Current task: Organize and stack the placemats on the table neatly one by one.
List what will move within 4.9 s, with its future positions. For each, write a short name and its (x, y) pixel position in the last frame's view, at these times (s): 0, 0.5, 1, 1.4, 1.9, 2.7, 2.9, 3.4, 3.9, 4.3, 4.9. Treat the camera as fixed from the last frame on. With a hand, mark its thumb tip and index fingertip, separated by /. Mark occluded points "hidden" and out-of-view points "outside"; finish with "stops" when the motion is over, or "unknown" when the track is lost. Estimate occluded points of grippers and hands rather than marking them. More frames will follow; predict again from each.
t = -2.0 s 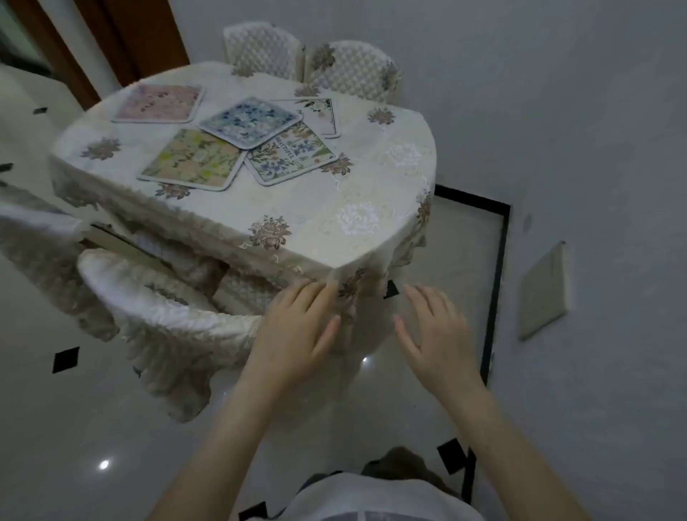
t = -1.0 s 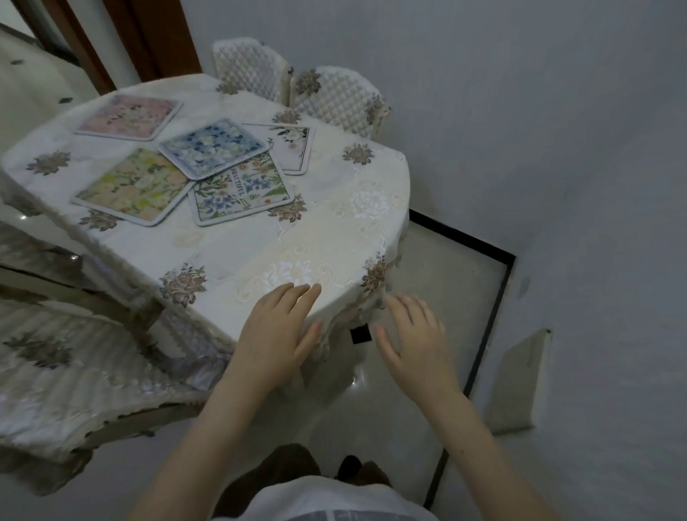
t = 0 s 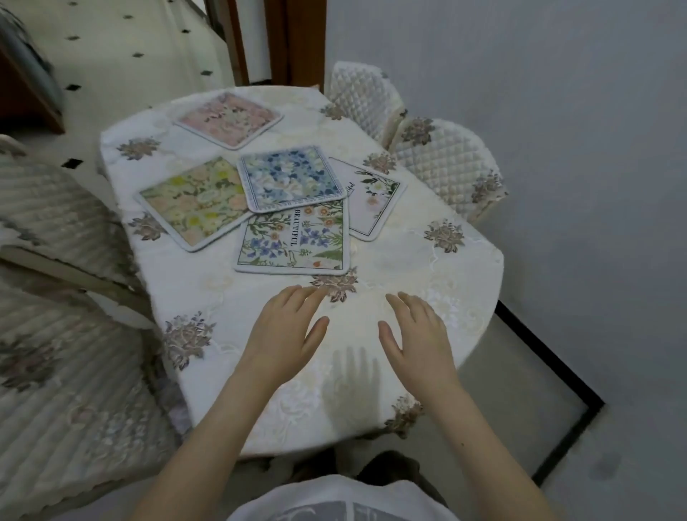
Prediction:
white wildflower placemat with BEAUTIFUL in capitals: (295, 232) (295, 232) (297, 234) (296, 238) (297, 252) (299, 323) (299, 332) (295, 333) (294, 344) (310, 382) (310, 382)
left hand: (323, 316)/(321, 289) (314, 277)/(306, 257) (305, 275)/(293, 248) (295, 262)/(291, 250) (267, 285)/(288, 261) (316, 382)/(314, 350) (327, 403)/(324, 363) (332, 419)/(330, 370) (338, 363)/(330, 357) (320, 258)/(308, 242) (295, 207)/(288, 189)
right hand: (385, 324)/(391, 298) (351, 263)/(347, 243) (315, 273)/(312, 253) (323, 263)/(312, 252) (333, 277)/(323, 269) (376, 342)/(351, 337) (384, 353)/(360, 349) (379, 370)/(367, 361) (371, 338)/(363, 329) (338, 250)/(334, 233) (298, 210)/(294, 194)

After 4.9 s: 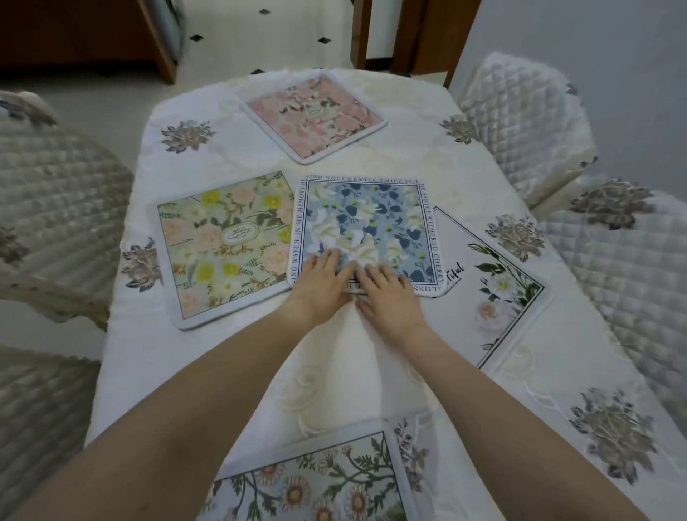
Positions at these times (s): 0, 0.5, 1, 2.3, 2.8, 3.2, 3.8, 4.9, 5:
blue floral placemat: (365, 232) (363, 245) (331, 318) outside (313, 520) (315, 514) outside stops
white rose placemat with cursive Beautiful: (481, 288) (481, 288) (481, 288) (481, 288) (481, 288) (481, 288) (481, 288) (450, 285) (449, 289)
left hand: (355, 291)/(354, 256) (343, 293)/(346, 277) (291, 410)/(309, 373) outside outside outside outside (404, 345)/(420, 310) (396, 330)/(416, 308)
right hand: (358, 298)/(360, 266) (384, 307)/(364, 277) (397, 422)/(348, 377) outside outside outside outside (454, 368)/(446, 342) (462, 373)/(449, 356)

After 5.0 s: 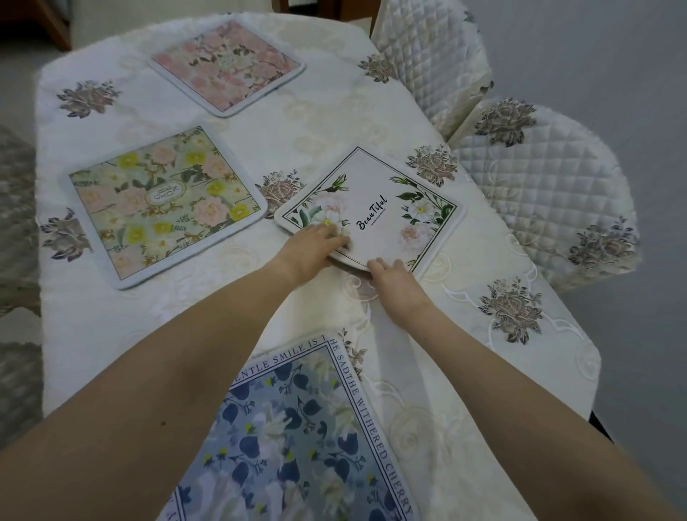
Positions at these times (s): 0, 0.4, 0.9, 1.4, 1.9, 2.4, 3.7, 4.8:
white rose placemat with cursive Beautiful: (371, 215) (344, 249) (257, 368) (267, 430) (276, 432) (278, 415) (312, 430) (312, 430)
yellow-green floral placemat: (165, 200) (165, 200) (165, 200) (165, 200) (165, 200) (165, 200) (155, 195) (177, 266)
left hand: (329, 258)/(345, 236) (284, 289)/(319, 265) outside/(261, 455) outside outside outside (145, 279)/(133, 251) (117, 365)/(141, 349)
right hand: (388, 283)/(376, 271) (386, 332)/(364, 307) (369, 443)/(328, 422) outside/(350, 513) outside outside (181, 265)/(172, 234) (252, 303)/(214, 283)

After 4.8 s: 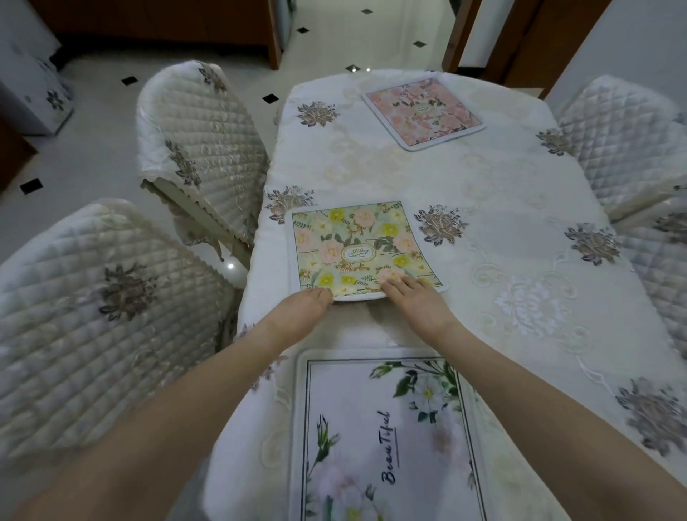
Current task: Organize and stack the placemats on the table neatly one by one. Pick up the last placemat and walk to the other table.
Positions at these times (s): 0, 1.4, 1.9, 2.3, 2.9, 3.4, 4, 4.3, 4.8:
yellow-green floral placemat: (360, 252) (388, 432) (388, 424) (386, 423) (385, 413) (385, 413) (385, 413) (385, 413) hidden
left hand: (304, 307)/(321, 303) outside outside/(348, 520) outside/(306, 487) outside/(371, 475) outside outside outside outside
right hand: (407, 301)/(384, 275) outside outside/(444, 513) outside/(459, 492) outside/(450, 476) outside outside outside outside

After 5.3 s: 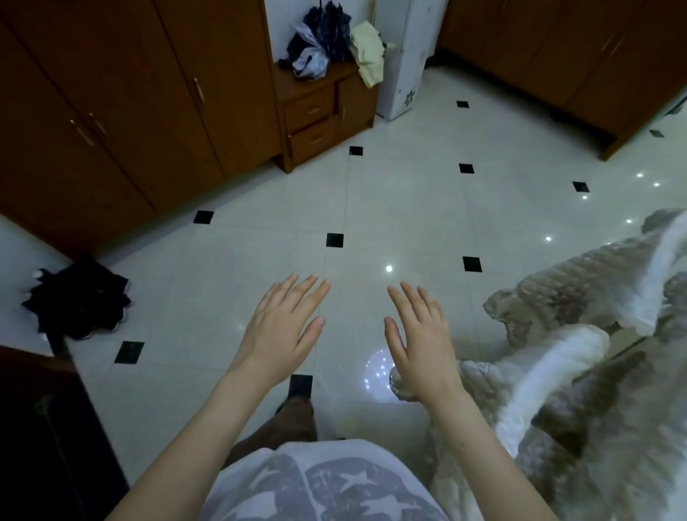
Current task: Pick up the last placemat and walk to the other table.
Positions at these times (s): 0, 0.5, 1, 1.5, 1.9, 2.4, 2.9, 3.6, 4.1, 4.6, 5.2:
left hand: (320, 315)/(323, 283) (355, 177)/(364, 164) (452, 135)/(459, 130) (564, 96)/(572, 92) (612, 93)/(621, 95) (686, 91)/outside outside outside outside outside outside
right hand: (390, 318)/(393, 292) (413, 204)/(423, 194) (496, 165)/(510, 160) (594, 139)/(609, 137) (636, 125)/(650, 129) outside outside outside outside outside outside

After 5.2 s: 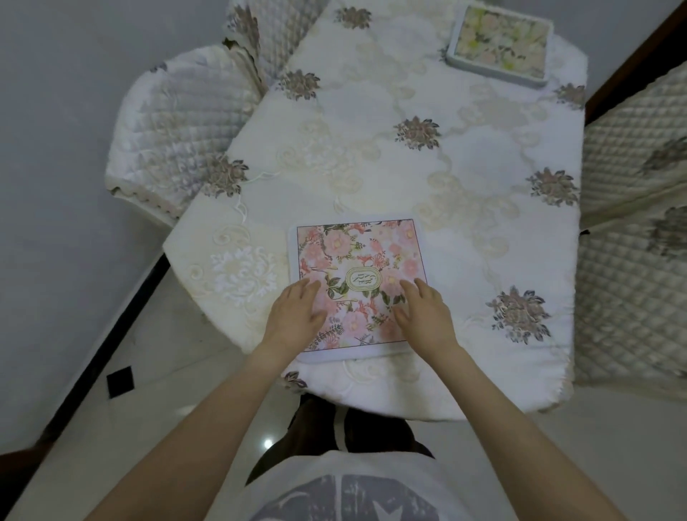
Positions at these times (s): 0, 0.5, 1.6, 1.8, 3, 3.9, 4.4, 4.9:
pink floral placemat: (360, 285) (360, 285) (373, 275) (393, 284) outside outside outside outside
left hand: (323, 308)/(315, 279) (310, 313)/(303, 281) (324, 283)/(336, 248) (347, 286)/(367, 252) outside outside outside outside
right hand: (398, 307)/(404, 283) (408, 307)/(415, 291) (427, 296)/(422, 268) (443, 312)/(429, 296) outside outside outside outside

